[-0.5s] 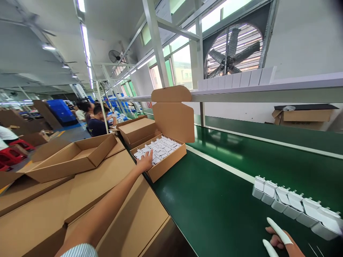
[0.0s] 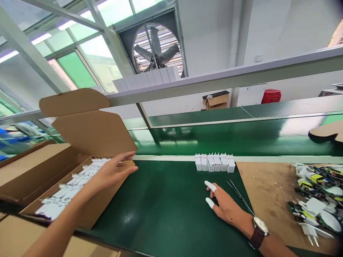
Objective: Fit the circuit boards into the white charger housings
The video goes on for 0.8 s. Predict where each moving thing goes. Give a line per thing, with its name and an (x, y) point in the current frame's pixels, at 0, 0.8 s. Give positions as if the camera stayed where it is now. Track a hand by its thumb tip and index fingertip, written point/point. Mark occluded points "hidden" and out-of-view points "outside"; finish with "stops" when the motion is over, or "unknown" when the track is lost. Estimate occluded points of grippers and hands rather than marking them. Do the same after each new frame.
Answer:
white charger: (199, 163) (183, 162)
left hand: (135, 166)/(134, 154) (182, 164)/(182, 148)

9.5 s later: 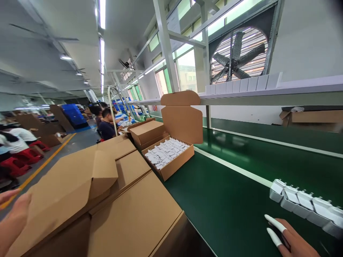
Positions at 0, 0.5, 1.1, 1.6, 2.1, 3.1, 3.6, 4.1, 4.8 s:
cardboard box of white chargers: (170, 151) (172, 153) (174, 153) (171, 152) (188, 156) (195, 152) stops

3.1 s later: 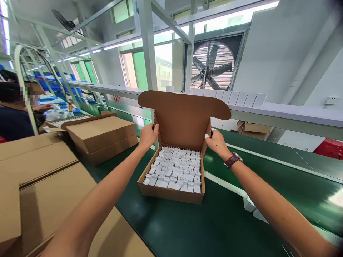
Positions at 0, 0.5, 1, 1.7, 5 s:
left hand: (157, 125)/(156, 132) (153, 125)/(152, 131) (145, 147)/(140, 153) (147, 140)/(142, 145) unknown
right hand: (207, 137)/(210, 138) (203, 134)/(205, 131) (208, 155)/(208, 152) (210, 144)/(209, 141) unknown

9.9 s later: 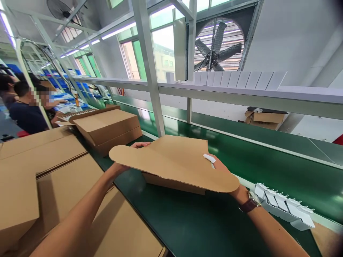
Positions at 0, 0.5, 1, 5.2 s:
left hand: (144, 157)/(148, 145) (151, 156)/(151, 142) (150, 154)/(152, 141) (161, 155)/(154, 147)
right hand: (205, 172)/(204, 154) (207, 168)/(203, 149) (207, 169)/(203, 150) (198, 161)/(199, 153)

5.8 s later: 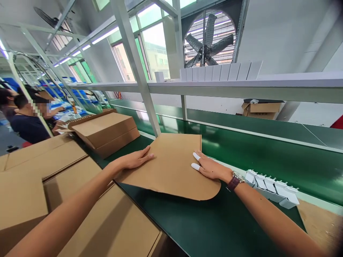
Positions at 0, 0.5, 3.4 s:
left hand: (154, 155)/(149, 147) (129, 175)/(143, 162) (140, 162)/(147, 147)
right hand: (192, 166)/(193, 154) (195, 189)/(183, 174) (197, 163)/(199, 149)

